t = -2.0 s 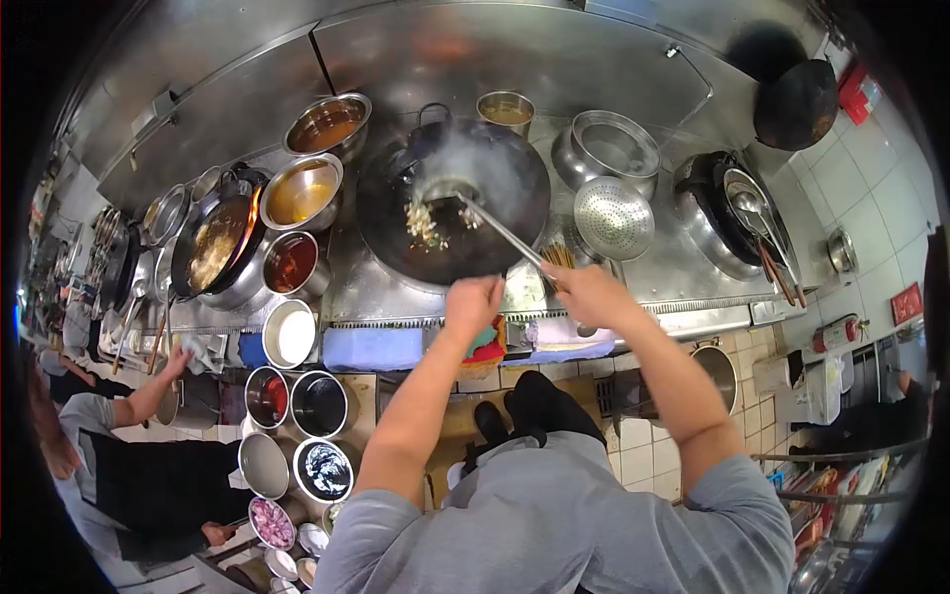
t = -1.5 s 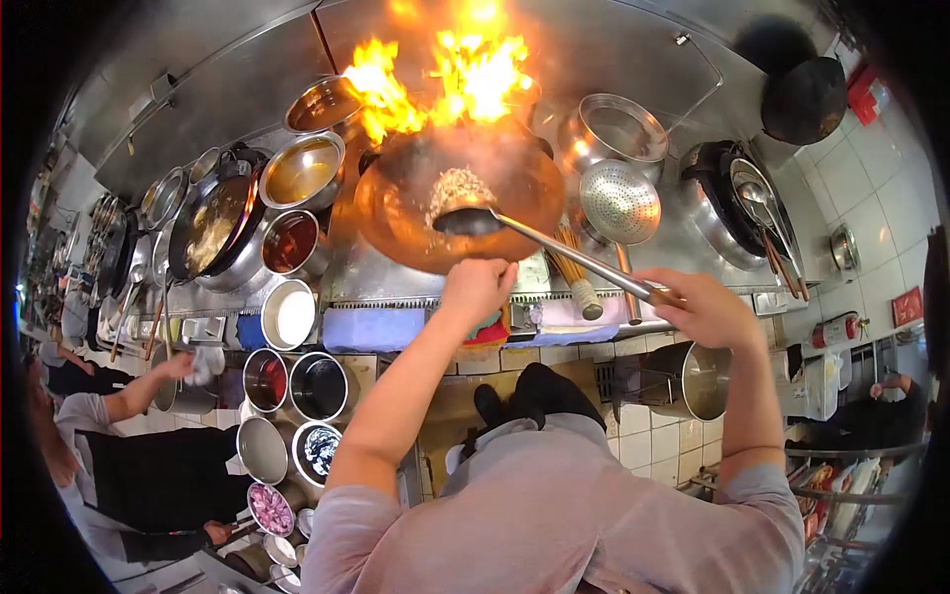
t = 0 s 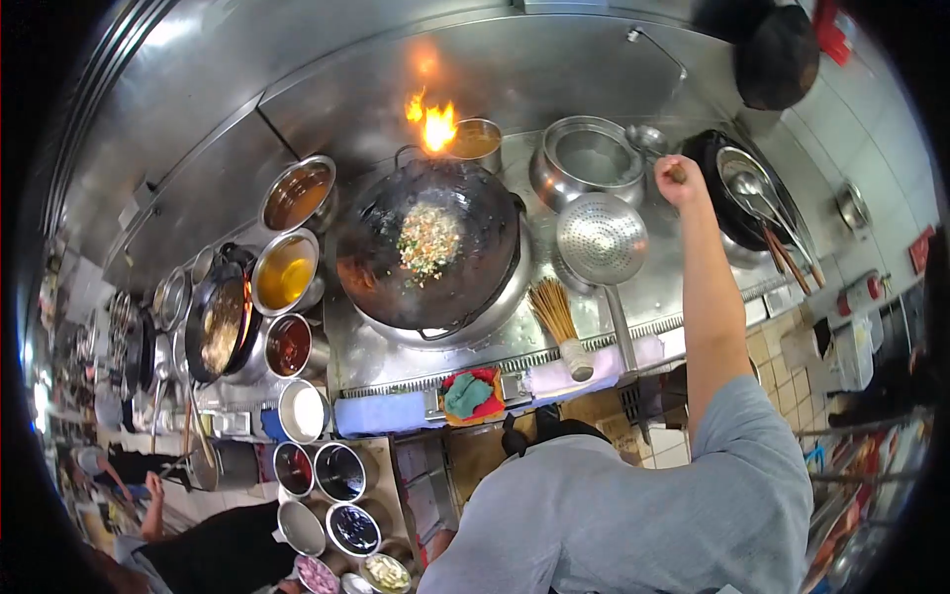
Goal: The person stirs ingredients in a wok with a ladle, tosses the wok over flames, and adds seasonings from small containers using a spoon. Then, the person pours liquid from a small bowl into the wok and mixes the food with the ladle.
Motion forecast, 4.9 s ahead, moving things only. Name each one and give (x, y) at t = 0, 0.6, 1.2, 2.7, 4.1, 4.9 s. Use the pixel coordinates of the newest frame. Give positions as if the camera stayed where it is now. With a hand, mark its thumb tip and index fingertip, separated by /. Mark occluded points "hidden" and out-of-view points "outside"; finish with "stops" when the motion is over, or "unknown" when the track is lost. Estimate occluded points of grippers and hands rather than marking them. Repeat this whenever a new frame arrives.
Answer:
long steel ladle with wooden handle: (658, 151) (657, 150) (662, 149) (679, 162) (684, 155) (643, 154)
left hand: (459, 508)/(455, 508) (551, 424)/(535, 406) (478, 376)/(476, 373) (459, 335)/(448, 341) stops
right hand: (668, 157)/(675, 162) (684, 156)/(675, 159) (691, 157)/(694, 163) (699, 162)/(703, 166) (712, 153)/(699, 155) (685, 168)/(663, 169)

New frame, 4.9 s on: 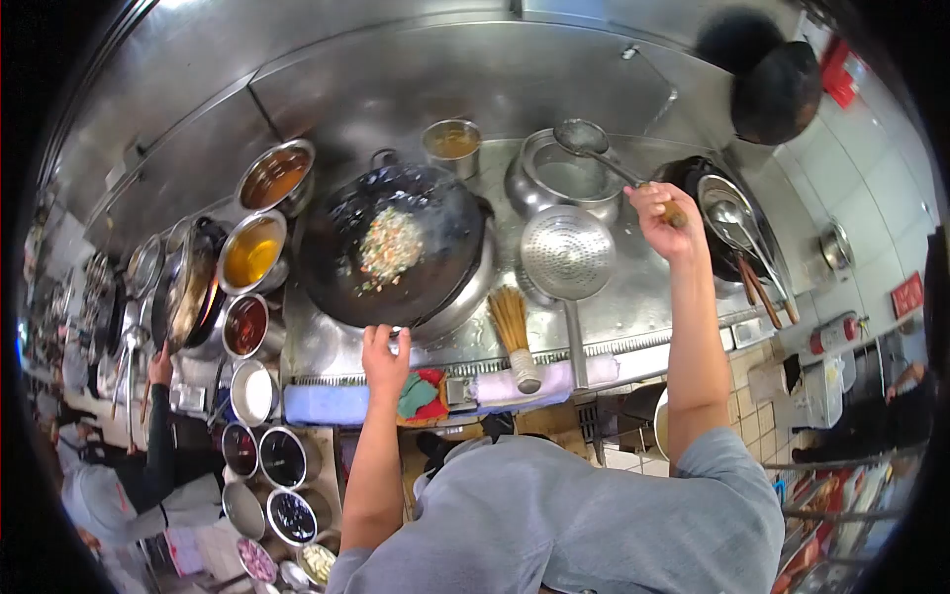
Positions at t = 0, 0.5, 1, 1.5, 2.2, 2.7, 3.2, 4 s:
long steel ladle with wooden handle: (612, 166) (455, 219) (428, 240) (447, 269) (424, 296) (465, 282) (478, 261) (311, 585)
left hand: (404, 332)/(393, 335) (398, 399)/(396, 376) (414, 530)/(414, 529) (420, 476)/(421, 473) (377, 374)/(377, 363) (407, 338)/(406, 340) (426, 422)/(422, 412) (389, 575)/(386, 564)
right hand: (654, 185)/(631, 184) (517, 238)/(494, 244) (457, 326)/(462, 299) (475, 339)/(479, 318) (507, 355)/(490, 322) (516, 413)/(514, 387) (532, 364)/(528, 336) (391, 574)/(376, 571)

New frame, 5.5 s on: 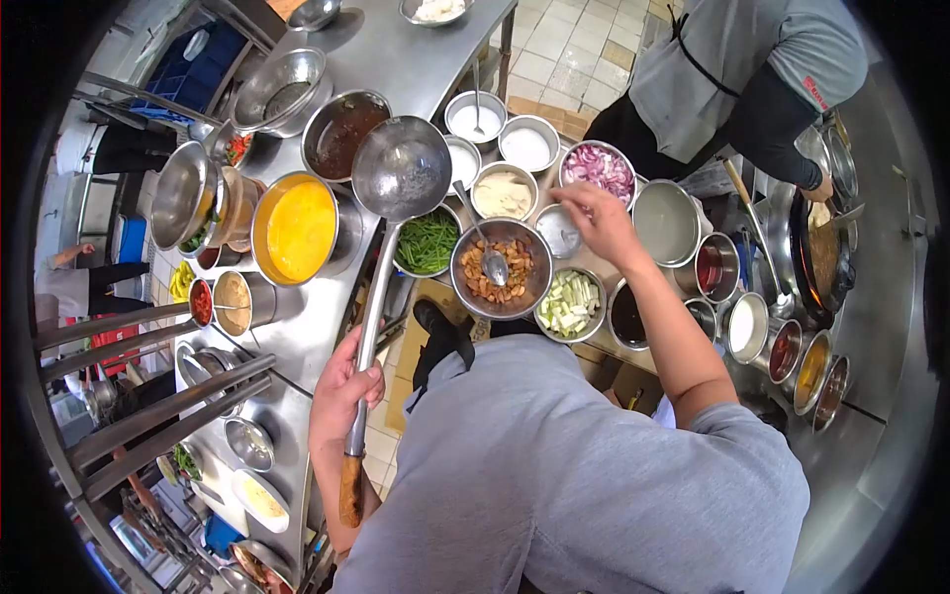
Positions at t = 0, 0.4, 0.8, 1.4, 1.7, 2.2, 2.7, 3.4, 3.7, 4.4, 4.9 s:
long steel ladle with wooden handle: (380, 282) (395, 271) (389, 260) (401, 246) (394, 251) (421, 231) (373, 309) (384, 312) (388, 306) (386, 308) (376, 326)
small steel seasoning spoon: (546, 208) (525, 186) (539, 174) (548, 147) (532, 154) (554, 133) (492, 118) (512, 119) (542, 121) (544, 122) (506, 147)
left hand: (380, 372)/(381, 325) (392, 347)/(389, 301) (388, 331)/(386, 285) (386, 334)/(388, 285) (387, 330)/(387, 282) (416, 287)/(417, 246) (368, 404)/(363, 356) (379, 396)/(377, 352) (381, 386)/(379, 341) (383, 377)/(380, 332) (375, 392)/(374, 348)
right hand: (564, 209)/(556, 199) (545, 178)/(545, 177) (561, 169)/(555, 170) (564, 148)/(561, 146) (547, 153)/(545, 151) (586, 133)/(579, 130) (511, 112)/(512, 110) (537, 107)/(533, 108) (556, 112)/(551, 112) (557, 115)/(552, 115) (533, 137)/(529, 137)

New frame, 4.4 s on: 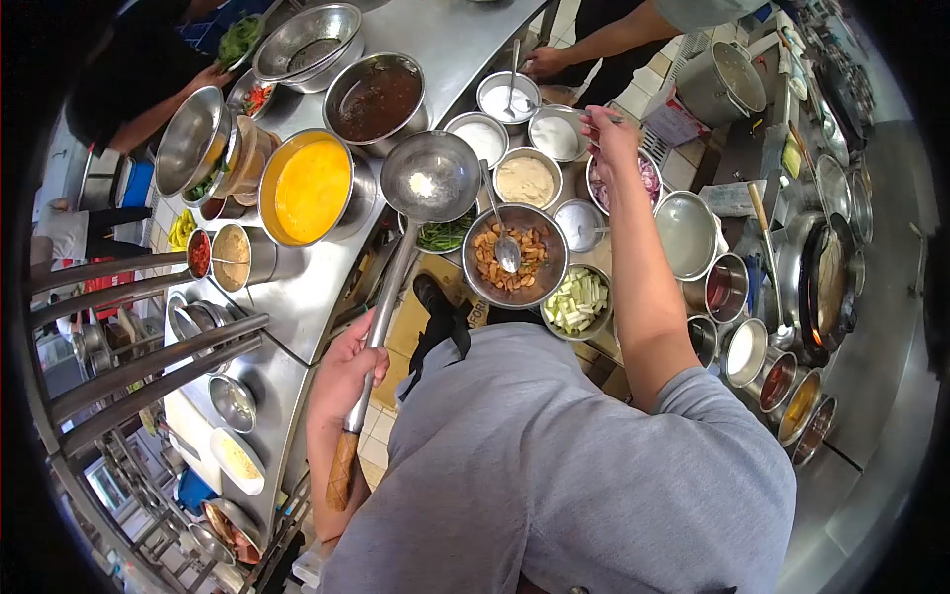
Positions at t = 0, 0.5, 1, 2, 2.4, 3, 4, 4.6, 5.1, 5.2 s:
long steel ladle with wooden handle: (393, 282) (380, 300) (368, 326) (366, 330) (341, 384) (342, 405) (352, 427) (350, 423) (340, 429) (331, 427)
small steel seasoning spoon: (579, 114) (538, 133) (481, 147) (546, 164) (546, 164) (546, 164) (546, 164) hidden hidden hidden
steel mixing bowl for fried brown pieces: (514, 255) (514, 255) (514, 255) (514, 255) (515, 249) (518, 258) (491, 283) (493, 267) (191, 386) (180, 347)
large steel serving spoon: (499, 224) (499, 224) (499, 224) (499, 224) (525, 214) (561, 259) hidden (510, 298) (209, 384) (203, 359)
left hand: (382, 354)/(384, 307) (372, 369)/(375, 322) (366, 401)/(363, 355) (356, 406)/(360, 357) (332, 442)/(335, 403) (333, 446)/(341, 412) (346, 467)/(349, 433) (346, 462)/(354, 436) (349, 452)/(355, 439) (343, 453)/(347, 441)
right hand: (595, 110)/(589, 109) (569, 128)/(565, 127) (500, 140)/(498, 138) (535, 163)/(556, 147) (516, 206)/(533, 202) (558, 254)/(557, 237) (513, 302)/(504, 300) (518, 302)/(525, 285) (201, 385)/(204, 380) (197, 359)/(199, 354)

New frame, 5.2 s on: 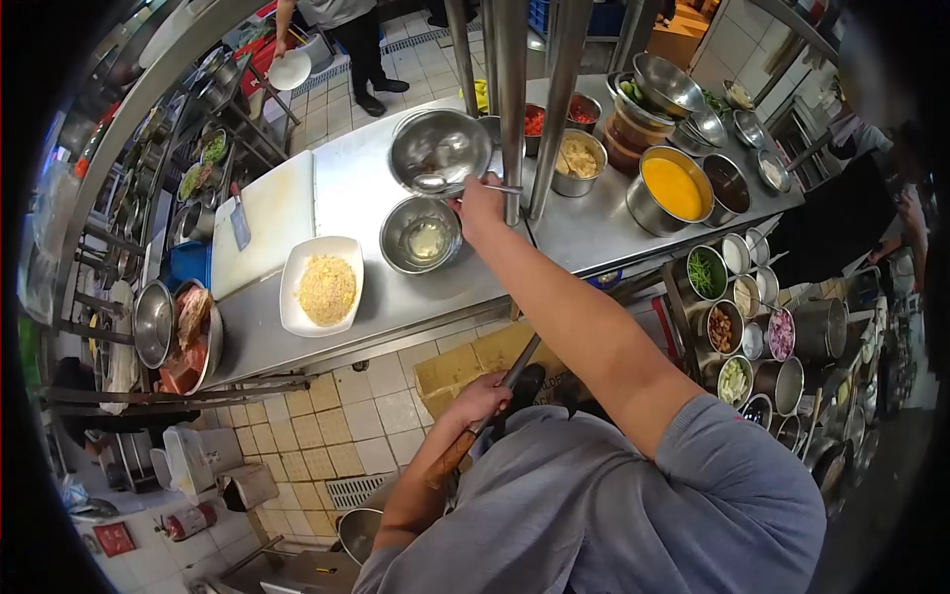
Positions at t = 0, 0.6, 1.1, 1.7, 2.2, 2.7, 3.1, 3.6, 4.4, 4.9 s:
long steel ladle with wooden handle: (520, 364) (505, 382) (358, 359) (372, 164) (355, 173) (353, 195) (329, 209) (339, 272) (731, 516) outside
steel mixing bowl for fried brown pieces: (439, 151) (480, 154) (480, 154) (480, 154) (480, 154) (480, 154) (480, 154) (480, 154) hidden hidden
large steel serving spoon: (468, 186) (484, 182) (481, 168) (485, 173) (453, 178) (447, 175) (479, 229) (733, 354) hidden hidden
left hand: (509, 396)/(519, 389) (486, 420)/(494, 416) (325, 439)/(340, 411) (369, 182)/(372, 183) (346, 197)/(356, 194) (335, 228)/(352, 216) (300, 252)/(321, 233) (274, 329)/(295, 303) (705, 520)/(718, 510) (637, 567)/(630, 562)
right hand: (465, 177)/(468, 178) (497, 192)/(495, 187) (480, 189)/(484, 174) (495, 206)/(501, 192) (457, 212)/(466, 194) (451, 206)/(457, 192) (491, 273)/(484, 260) (720, 376)/(728, 368) (650, 545)/(642, 532) outside

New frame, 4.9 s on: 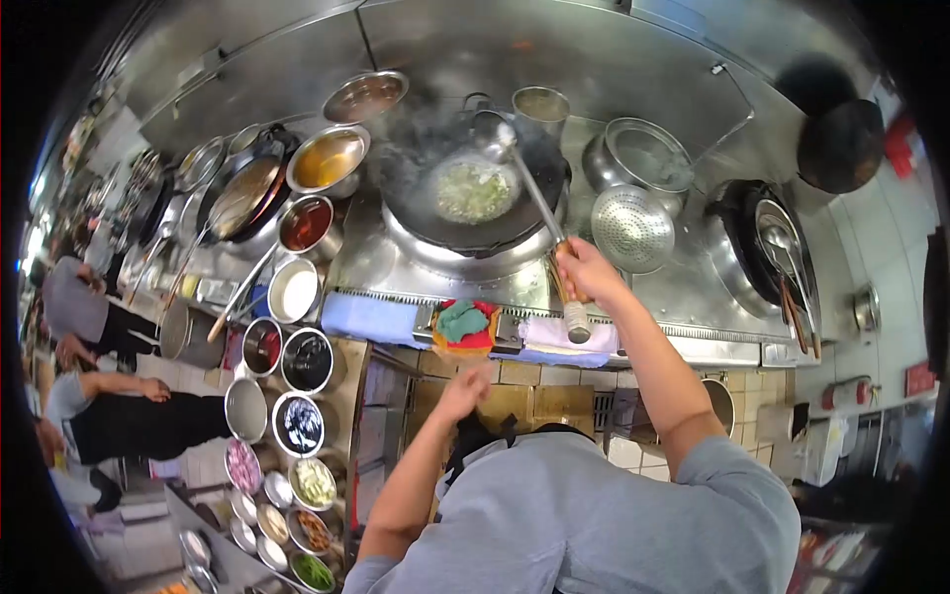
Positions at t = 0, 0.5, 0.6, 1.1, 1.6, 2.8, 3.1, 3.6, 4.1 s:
long steel ladle with wooden handle: (534, 193) (476, 205) (474, 214) (507, 211) (497, 202) (518, 200) (512, 217) (534, 202) (520, 191)
left hand: (488, 376)/(492, 377) (406, 469)/(402, 471) (410, 459)/(404, 459) (424, 412)/(426, 414) (423, 429)/(421, 432) (420, 422)/(420, 422) (416, 441)/(417, 439) (416, 421)/(417, 419) (413, 429)/(414, 428)
right hand: (556, 257)/(553, 253) (519, 239)/(500, 240) (507, 246)/(490, 250) (535, 236)/(521, 240) (510, 247)/(516, 228) (549, 252)/(548, 243) (534, 274)/(535, 257) (563, 285)/(570, 258) (537, 257)/(546, 234)

